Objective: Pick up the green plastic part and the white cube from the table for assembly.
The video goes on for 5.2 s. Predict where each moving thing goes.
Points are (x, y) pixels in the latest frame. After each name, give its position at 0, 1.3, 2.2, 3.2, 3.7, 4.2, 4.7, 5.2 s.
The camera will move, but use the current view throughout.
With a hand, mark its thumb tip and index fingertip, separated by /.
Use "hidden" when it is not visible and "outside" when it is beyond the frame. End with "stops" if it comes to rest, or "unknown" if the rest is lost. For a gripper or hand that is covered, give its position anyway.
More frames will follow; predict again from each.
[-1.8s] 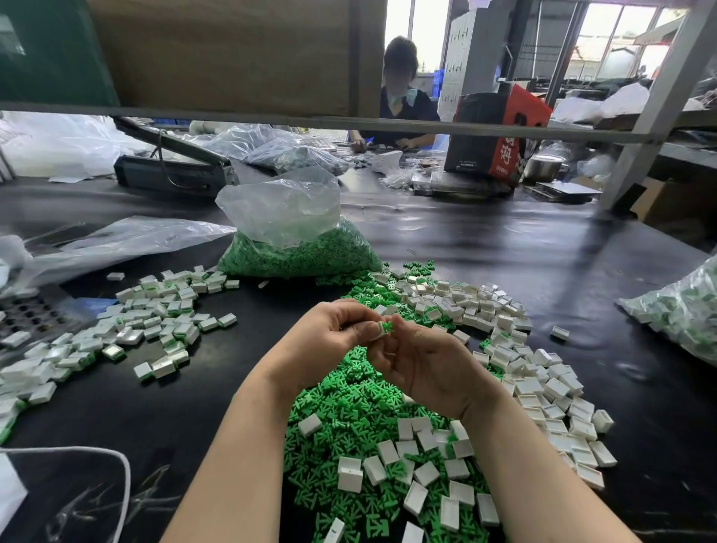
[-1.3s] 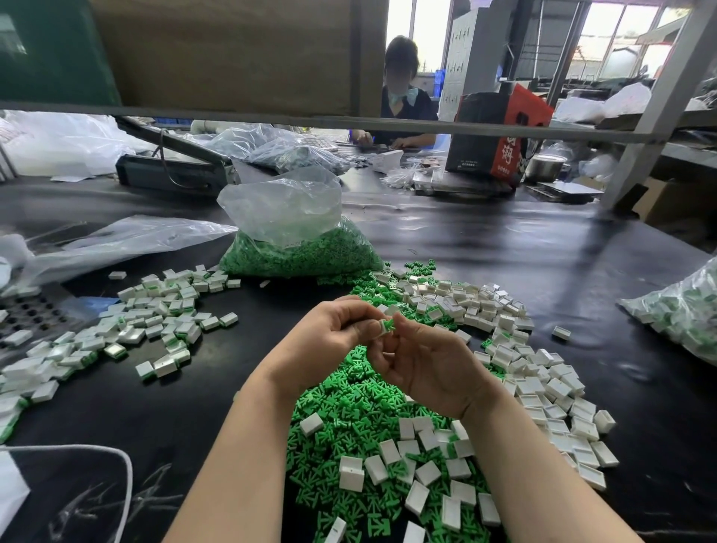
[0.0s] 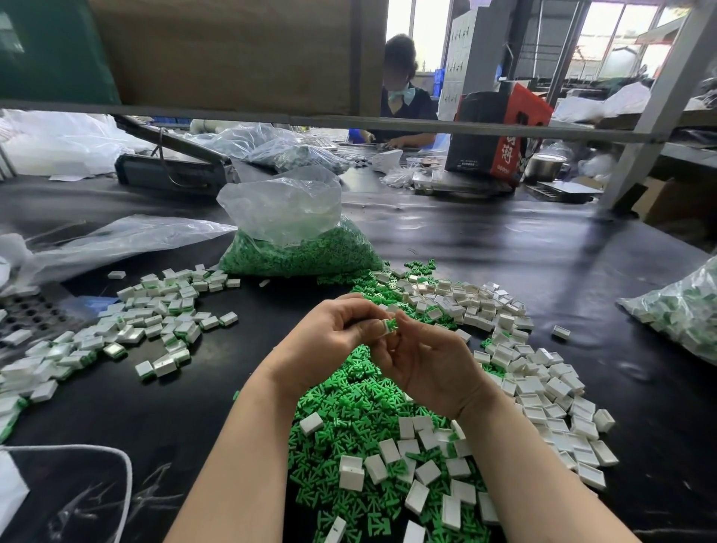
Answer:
green and white plastic assembly: (391, 325) (378, 332) hidden (376, 334) (375, 329) (373, 324) (384, 315) (387, 313)
left hand: (384, 323)/(396, 325) (375, 326)/(372, 344) (361, 310)/(360, 337) (377, 329)/(378, 346) (375, 338)/(370, 354) (372, 327)/(378, 327) (381, 317)/(391, 310) (382, 315)/(388, 316)
right hand: (392, 315)/(375, 325) (379, 326)/(384, 346) (399, 307)/(403, 333) (376, 333)/(384, 355) (372, 340)/(380, 360) (381, 315)/(381, 348) (389, 297)/(367, 326) (388, 298)/(367, 326)

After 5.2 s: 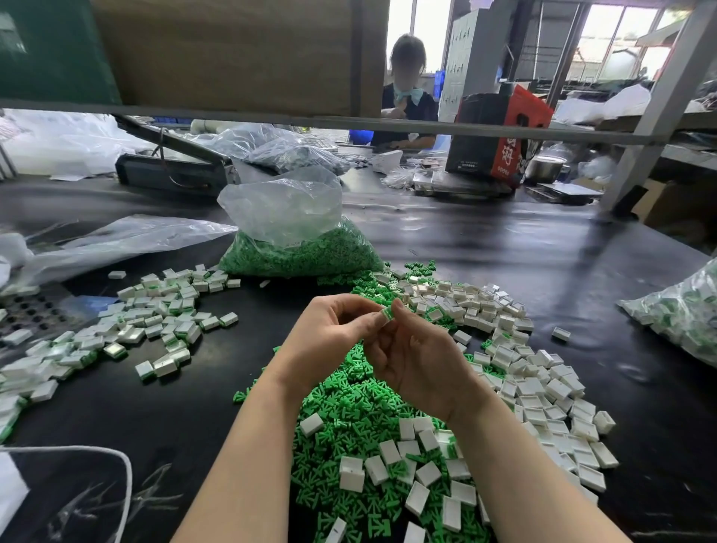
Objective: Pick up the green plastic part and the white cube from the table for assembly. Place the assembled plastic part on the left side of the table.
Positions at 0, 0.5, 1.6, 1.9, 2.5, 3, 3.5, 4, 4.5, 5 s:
green and white plastic assembly: (388, 313) hidden (349, 301) (353, 299) (376, 321) (304, 315) (242, 310) hidden hidden hidden
left hand: (383, 315)/(388, 316) (374, 327)/(374, 335) (345, 302)/(353, 306) (352, 308)/(356, 302) (373, 329)/(381, 315) (380, 337)/(388, 329) (246, 308)/(252, 312) (214, 310)/(228, 303) (362, 317)/(369, 305) (368, 317)/(368, 305)
right hand: (389, 299)/(368, 327) (371, 313)/(355, 328) (390, 297)/(374, 336) (394, 307)/(390, 323) (375, 328)/(380, 330) (377, 334)/(385, 344) (452, 328)/(452, 323) (470, 337)/(469, 330) (426, 324)/(427, 313) (381, 343)/(370, 336)

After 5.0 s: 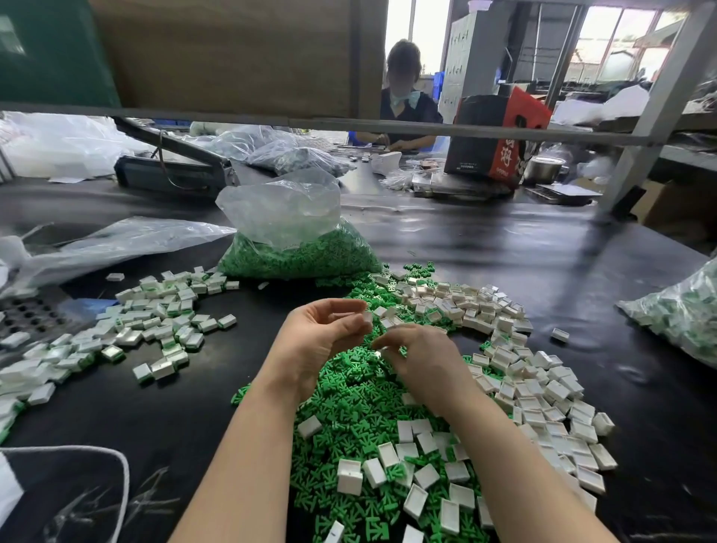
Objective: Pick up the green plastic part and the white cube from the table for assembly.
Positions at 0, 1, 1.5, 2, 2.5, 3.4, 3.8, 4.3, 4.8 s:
white plastic cube: (366, 317) (369, 309) (377, 313) (381, 319) (376, 340) (376, 338) (379, 341) (377, 349) (378, 343)
left hand: (366, 319)/(366, 307) (373, 311)/(371, 309) (381, 313)/(376, 312) (378, 321)/(379, 317) (376, 337)/(373, 356) (376, 334)/(373, 353) (380, 338)/(372, 358) (384, 347)/(369, 364) (380, 339)/(376, 349)
right hand: (379, 344)/(368, 338) (391, 305)/(391, 301) (390, 301)/(392, 305) (387, 319)/(388, 324) (381, 335)/(385, 355) (381, 335)/(387, 357) (380, 340)/(386, 360) (378, 349)/(394, 371) (380, 342)/(384, 365)

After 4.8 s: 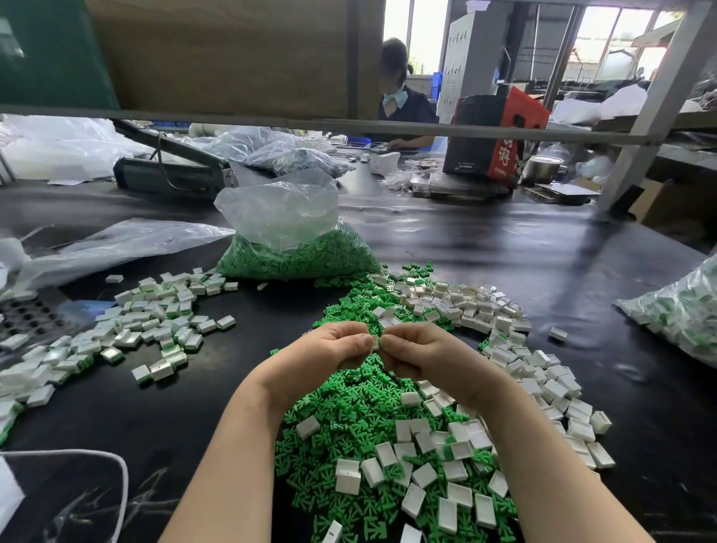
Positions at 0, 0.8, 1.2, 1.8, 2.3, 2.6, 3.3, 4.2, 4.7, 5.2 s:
white plastic cube: (375, 343) (376, 347) (367, 333) (368, 335) (371, 338) (374, 339) (371, 344) (376, 330) stops
left hand: (378, 339)/(373, 349) (381, 347)/(372, 357) (369, 329)/(363, 351) (370, 332)/(360, 353) (372, 335)/(367, 353) (376, 335)/(368, 355) (371, 343)/(363, 361) (376, 332)/(385, 329) (374, 328)/(384, 323) (371, 330)/(380, 321)
right hand: (378, 342)/(382, 365) (374, 349)/(385, 369) (386, 330)/(393, 346) (375, 337)/(383, 351) (376, 335)/(381, 356) (375, 339)/(377, 356) (370, 345)/(383, 367) (379, 324)/(359, 341) (379, 323)/(351, 327) (380, 320)/(356, 325)

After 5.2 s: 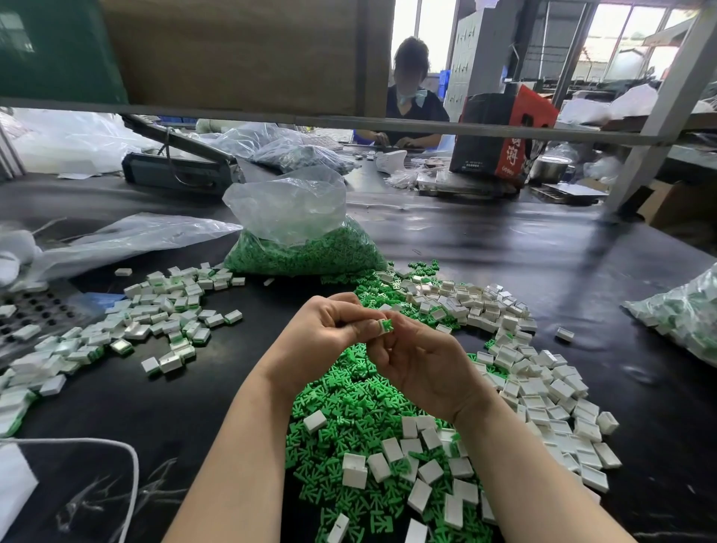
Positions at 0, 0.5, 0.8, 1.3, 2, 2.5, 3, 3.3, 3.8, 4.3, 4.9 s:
left hand: (379, 327)/(388, 318) (377, 329)/(386, 321) (376, 327)/(389, 322) (378, 329)/(388, 321) (375, 324)/(387, 317) (379, 327)/(392, 321) (380, 321)/(389, 318) (380, 325)/(386, 326) (379, 333)/(381, 335) (378, 328)/(376, 335) (381, 318)/(387, 320)
right hand: (389, 317)/(365, 321) (388, 321)/(364, 326) (385, 317)/(361, 328) (388, 314)/(365, 323) (389, 313)/(358, 315) (383, 318)/(359, 313) (386, 306)/(361, 323) (378, 321)/(357, 319) (377, 326)/(355, 318) (375, 321)/(355, 316) (387, 309)/(364, 323)

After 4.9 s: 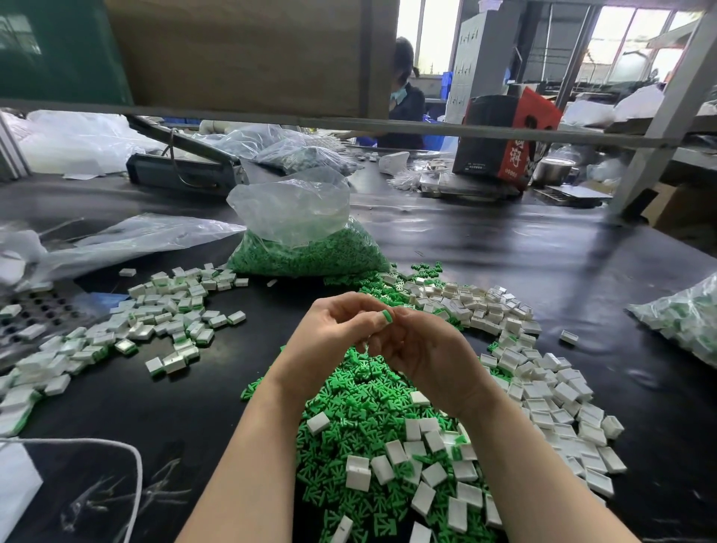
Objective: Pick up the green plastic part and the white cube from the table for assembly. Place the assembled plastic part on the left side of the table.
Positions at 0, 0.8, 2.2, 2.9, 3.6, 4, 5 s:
white plastic cube: (385, 317) (382, 328) (381, 331) (241, 316) hidden hidden hidden
white plastic cube: hidden hidden hidden hidden hidden (369, 319) (368, 296)
left hand: (385, 320)/(390, 322) (380, 330)/(389, 319) (375, 333)/(382, 326) (219, 327)/(223, 315) (332, 291)/(338, 288) (371, 320)/(371, 314) (372, 299)/(369, 296)
right hand: (391, 311)/(368, 325) (384, 335)/(385, 335) (377, 332)/(387, 338) (465, 329)/(465, 327) (415, 318)/(415, 315) (377, 329)/(379, 312) (399, 306)/(400, 296)

